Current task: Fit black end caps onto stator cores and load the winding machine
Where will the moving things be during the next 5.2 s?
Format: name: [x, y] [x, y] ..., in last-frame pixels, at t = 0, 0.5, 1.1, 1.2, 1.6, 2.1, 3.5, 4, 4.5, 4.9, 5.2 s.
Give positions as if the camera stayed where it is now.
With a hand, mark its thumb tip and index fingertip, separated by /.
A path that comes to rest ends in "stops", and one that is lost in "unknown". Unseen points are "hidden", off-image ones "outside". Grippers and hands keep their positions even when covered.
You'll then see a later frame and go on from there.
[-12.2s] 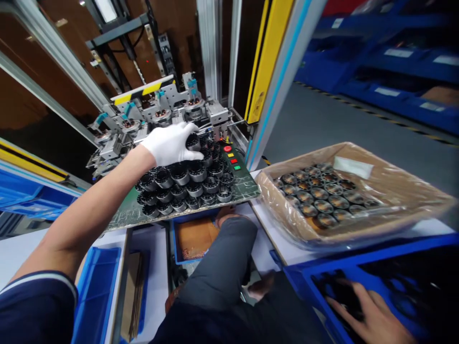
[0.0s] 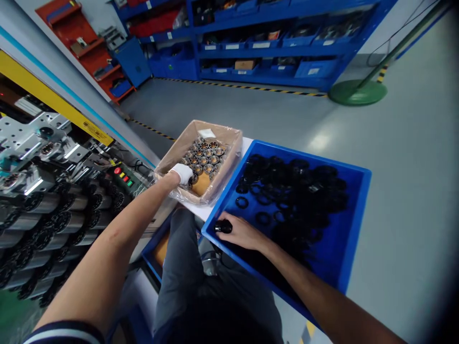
pair of steel stator cores: [192, 179] [182, 169] [169, 278] [161, 289] [156, 290] [150, 292] [146, 283] [153, 280] [159, 277] [149, 295] [156, 297]
handful of black end caps: [224, 226] [226, 227] [197, 278] [181, 289] [172, 290] [173, 294] [169, 319] [169, 321] [177, 310] [175, 314] [183, 299]
left hand: [200, 183]/[192, 178] [186, 176]/[189, 157] [155, 257]/[177, 241] [149, 261]/[173, 247] unknown
right hand: [217, 235]/[217, 224] [215, 237]/[217, 223] [179, 289]/[182, 259] [164, 296]/[162, 271] [155, 301]/[158, 272] [153, 311]/[162, 276] [164, 322]/[153, 292] [163, 319]/[147, 300] [171, 300]/[165, 276] [162, 332]/[162, 292] [172, 301]/[169, 276]

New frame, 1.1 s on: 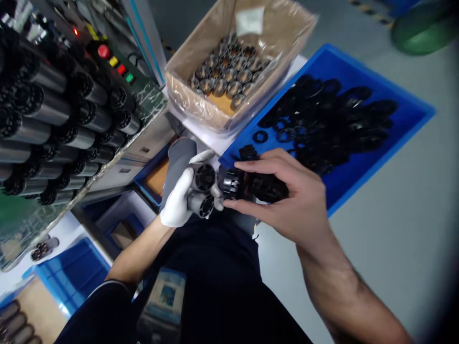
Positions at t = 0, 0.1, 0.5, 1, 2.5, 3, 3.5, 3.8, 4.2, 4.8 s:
pair of steel stator cores: [202, 189] [197, 197] [193, 197] [188, 198] [177, 192] [183, 190] [188, 188] [179, 202] [185, 204] [194, 207]
handful of black end caps: [257, 185] [241, 194] [224, 195] [221, 200] [214, 219] [212, 221] [215, 213] [211, 216] [214, 206] [217, 213]
right hand: [224, 197]/[235, 167] [208, 201]/[213, 176] [195, 206]/[204, 179] [191, 213]/[204, 184] [199, 222]/[193, 198] [196, 219]/[185, 205] [199, 207]/[202, 186] [193, 228]/[194, 200] [197, 208]/[196, 189] [205, 220]/[203, 194]

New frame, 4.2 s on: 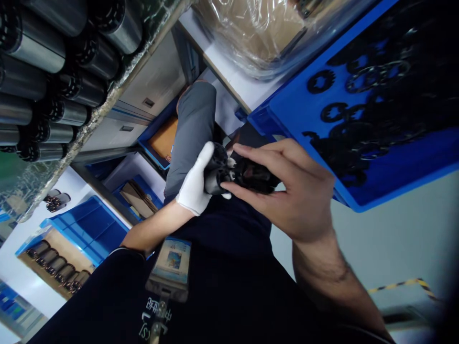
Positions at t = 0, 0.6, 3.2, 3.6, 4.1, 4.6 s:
pair of steel stator cores: [213, 171] [224, 175] [66, 289] [13, 176] [15, 180] outside
handful of black end caps: [256, 176] [272, 188] hidden hidden hidden hidden
right hand: [226, 176]/[232, 150] [239, 193]/[263, 157] outside [95, 226]/[63, 219] [141, 224]/[124, 222] [153, 199]/[142, 199]

